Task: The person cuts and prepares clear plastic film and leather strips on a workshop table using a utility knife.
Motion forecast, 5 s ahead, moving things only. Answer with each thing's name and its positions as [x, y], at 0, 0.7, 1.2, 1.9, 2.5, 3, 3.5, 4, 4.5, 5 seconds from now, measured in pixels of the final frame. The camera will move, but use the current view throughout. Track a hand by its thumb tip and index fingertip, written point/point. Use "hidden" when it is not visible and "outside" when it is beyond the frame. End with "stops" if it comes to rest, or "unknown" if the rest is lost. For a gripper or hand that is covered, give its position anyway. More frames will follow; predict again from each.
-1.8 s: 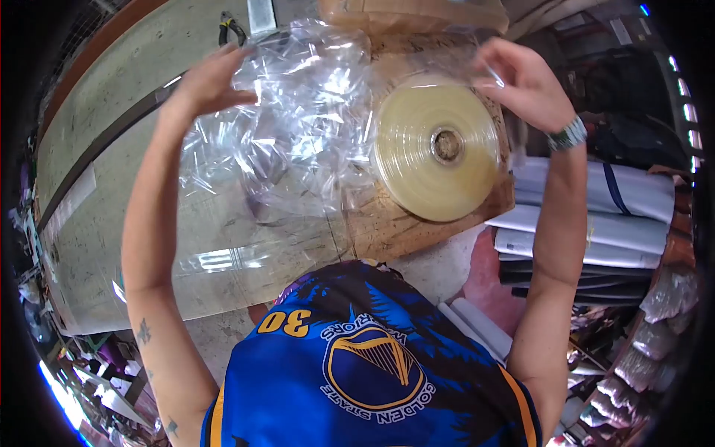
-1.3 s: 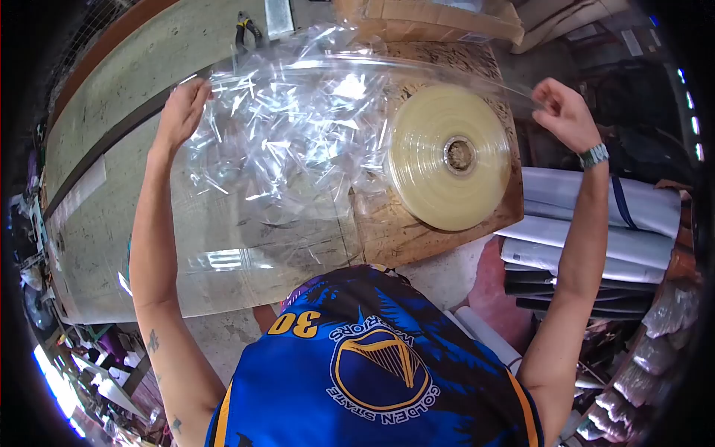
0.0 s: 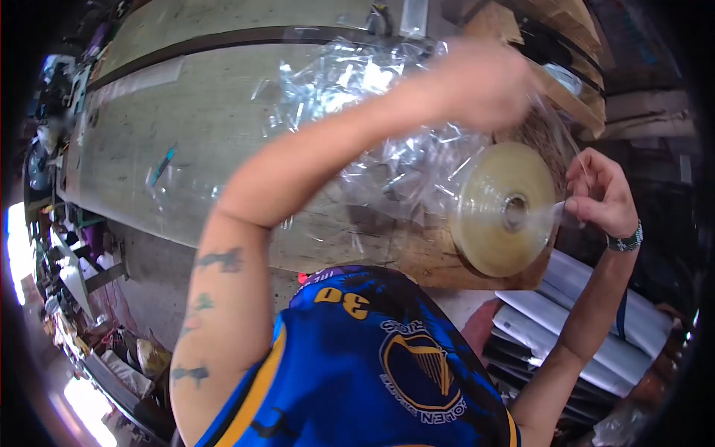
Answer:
long clear plastic film: [369, 140] [408, 144] [420, 155] [423, 163] [394, 130] [374, 126] [374, 126] [374, 126] [374, 126] [316, 122]
left hand: [513, 118]/[519, 95] [506, 74]/[512, 54] [535, 167]/[560, 125] [527, 164]/[553, 130] [314, 84]/[313, 75] [297, 207]/[303, 192] [332, 311]/[333, 295] [228, 280]/[213, 270] [169, 216]/[159, 214] [121, 194]/[124, 197]
right hand: [567, 209]/[569, 178] [571, 194]/[573, 169] [559, 168]/[562, 148] [566, 186]/[569, 152] [528, 241]/[533, 233] [416, 307]/[418, 306] [364, 297]/[362, 293] [360, 299]/[361, 299] [201, 288]/[205, 284] [157, 175]/[151, 170]

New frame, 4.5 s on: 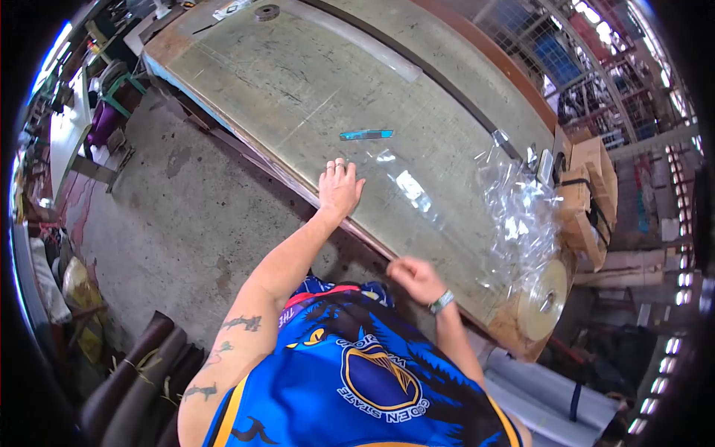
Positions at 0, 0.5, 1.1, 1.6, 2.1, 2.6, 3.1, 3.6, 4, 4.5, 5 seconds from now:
long clear plastic film: [516, 218] [513, 205] [354, 159] [321, 146] [280, 105] [290, 115] [294, 119] [273, 107] [258, 106] [263, 101] [276, 121]
blue utility knife: [366, 135] [361, 136] [372, 99] [354, 78] stops
left hand: [363, 182]/[350, 170] [313, 110]/[307, 115] [284, 87]/[284, 85] [243, 51]/[244, 56] [197, 31]/[198, 29] [204, 28]/[203, 28] [210, 22]/[212, 20] [217, 32]/[221, 47] [216, 48]/[216, 55] [207, 38]/[217, 35] [208, 36]/[208, 36]
right hand: [395, 271]/[391, 269] [369, 137]/[366, 126] [374, 101]/[378, 95] [258, 53]/[267, 52] [244, 73]/[246, 76] [250, 69]/[250, 72] [250, 68]/[250, 70] [217, 37]/[218, 39] [218, 52]/[219, 53] [221, 45]/[222, 46] [228, 56]/[233, 56]

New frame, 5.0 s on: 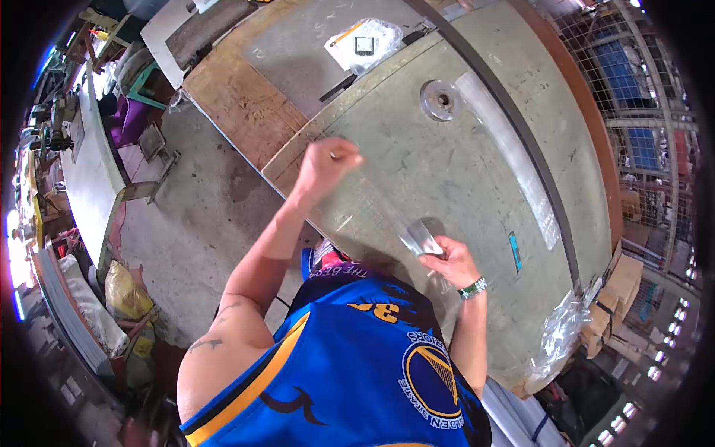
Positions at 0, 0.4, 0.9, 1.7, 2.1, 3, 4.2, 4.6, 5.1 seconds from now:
long clear plastic film: [411, 232] [407, 201] [401, 189] [427, 220] [463, 262] [474, 277] [491, 292] [495, 297] [495, 298]
blue utility knife: [515, 251] [515, 251] [515, 251] [515, 251] [515, 251] [515, 251] [515, 251] [513, 256] [523, 301]
left hand: [360, 161]/[356, 154] [332, 115]/[322, 107] [336, 115]/[323, 104] [340, 116]/[329, 114] [341, 114]/[327, 105] [342, 113]/[328, 106] [487, 289]/[496, 292] stops
right hand: [420, 257]/[421, 246] [443, 252]/[444, 251] [445, 245]/[447, 248] [443, 243]/[448, 247] [473, 272]/[478, 274] [487, 294]/[493, 296] [510, 286]/[517, 283] [517, 271]/[521, 266] [528, 295]/[523, 293]

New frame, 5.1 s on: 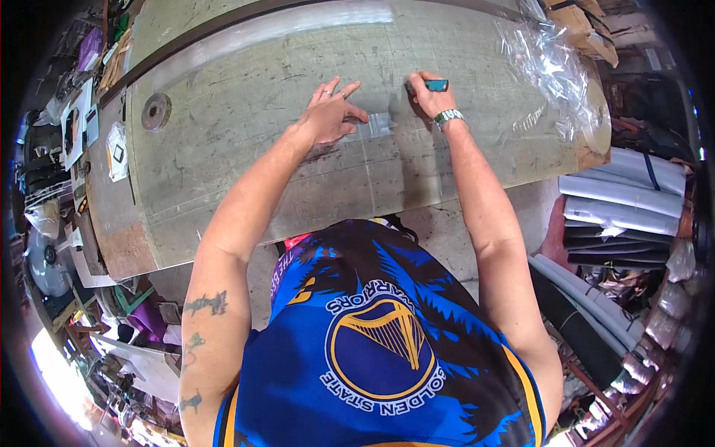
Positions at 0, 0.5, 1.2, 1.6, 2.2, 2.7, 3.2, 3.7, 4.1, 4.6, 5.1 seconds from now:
long clear plastic film: [378, 125] [384, 121] [391, 121] [390, 122] [551, 74] stops
blue utility knife: [429, 86] [393, 158] [383, 146] [384, 162] [398, 107] [399, 120] stops
clear plastic strip: hidden hidden hidden hidden [263, 153] [275, 176] [301, 96] [268, 45] [270, 48] [270, 45] [266, 31]
left hand: [349, 131]/[365, 119] [348, 131]/[364, 118] [348, 129]/[365, 116] [346, 129]/[364, 116] [343, 148]/[336, 120] [337, 165]/[332, 161] [182, 148]/[180, 145] [160, 78]/[154, 82] [156, 81]/[149, 81] [152, 83]/[146, 82] [193, 65]/[184, 63]
right hand: [414, 76]/[417, 81] [374, 140]/[372, 136] [361, 126]/[363, 122] [362, 143]/[363, 141] [401, 118]/[407, 106] [345, 160]/[344, 149] [428, 29]/[432, 33] [384, 10]/[389, 11] [392, 15]/[397, 13] [392, 19]/[394, 14] [409, 96]/[412, 90]

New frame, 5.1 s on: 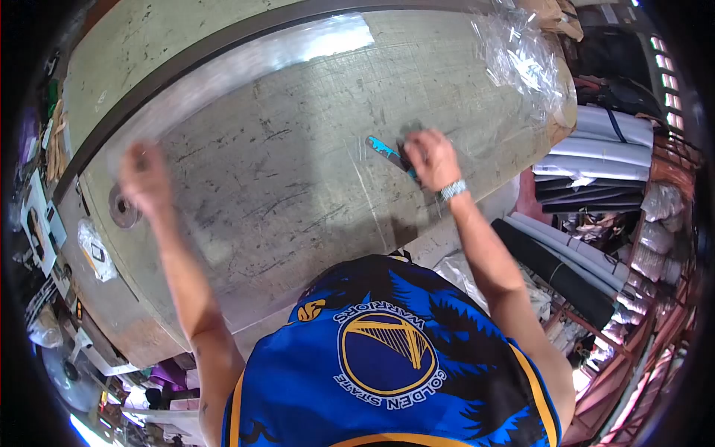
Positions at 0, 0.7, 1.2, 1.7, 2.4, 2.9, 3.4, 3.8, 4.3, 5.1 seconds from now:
long clear plastic film: [523, 61] [591, 112] [416, 287] [268, 268] [243, 223] [239, 223] [256, 228] [306, 218] [335, 207] [365, 169]
blue utility knife: [393, 158] [430, 123] [366, 108] stops
left hand: [153, 147]/[141, 146] [341, 216]/[338, 216] [331, 291]/[298, 284] [213, 298]/[211, 290] [140, 296]/[131, 302] [140, 295]/[131, 299] [141, 293]/[135, 295] [141, 290]/[133, 293] [140, 290]/[134, 292] [350, 175]/[368, 160]
right hand: [410, 142]/[412, 135] [451, 140]/[453, 134] [344, 174]/[328, 151] [336, 240]/[334, 233] [327, 180]/[333, 178] [328, 183]/[335, 181] [338, 181]/[348, 174] [375, 161]/[383, 155] [374, 154]/[384, 145] [373, 155]/[377, 141]

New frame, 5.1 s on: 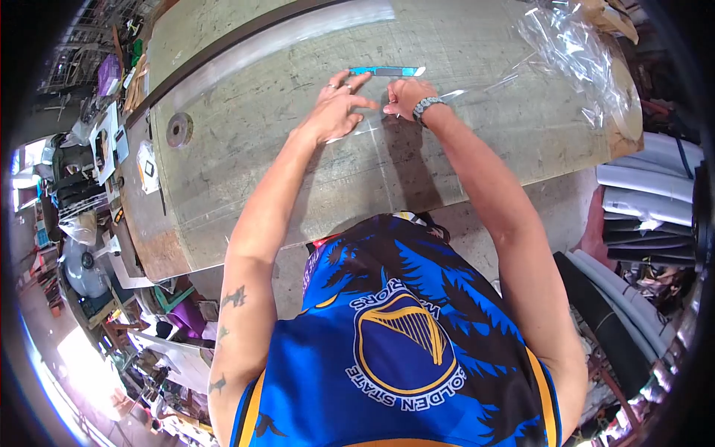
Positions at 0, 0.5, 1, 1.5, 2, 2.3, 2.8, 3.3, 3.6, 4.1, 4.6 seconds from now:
long clear plastic film: [374, 121] [389, 111] [392, 107] [392, 109] [390, 111] [391, 112] [408, 105] [571, 50] stops
blue utility knife: [387, 72] [379, 71] [424, 39] [434, 165] [398, 132] [400, 133] [408, 157] [417, 81] [408, 85] [436, 112] [436, 112]
clear plastic strip: hidden hidden hidden hidden hidden hidden hidden [280, 162] [277, 187] [283, 163] [246, 50]
left hand: [356, 122]/[373, 108] [357, 122]/[376, 111] [356, 124]/[376, 111] [353, 122]/[373, 109] [351, 123]/[374, 109] [351, 122]/[374, 109] [348, 122]/[375, 109] [350, 134]/[346, 104] [343, 153]/[335, 144] [281, 163]/[279, 157] [171, 104]/[170, 105]
right hand: [387, 112]/[394, 100] [390, 78]/[396, 69] [409, 57]/[420, 61] [412, 153]/[411, 162] [370, 125]/[374, 124] [369, 126]/[373, 124] [379, 153]/[382, 154] [419, 94]/[424, 79] [396, 121]/[396, 100] [369, 89]/[375, 86] [389, 1]/[396, 3]

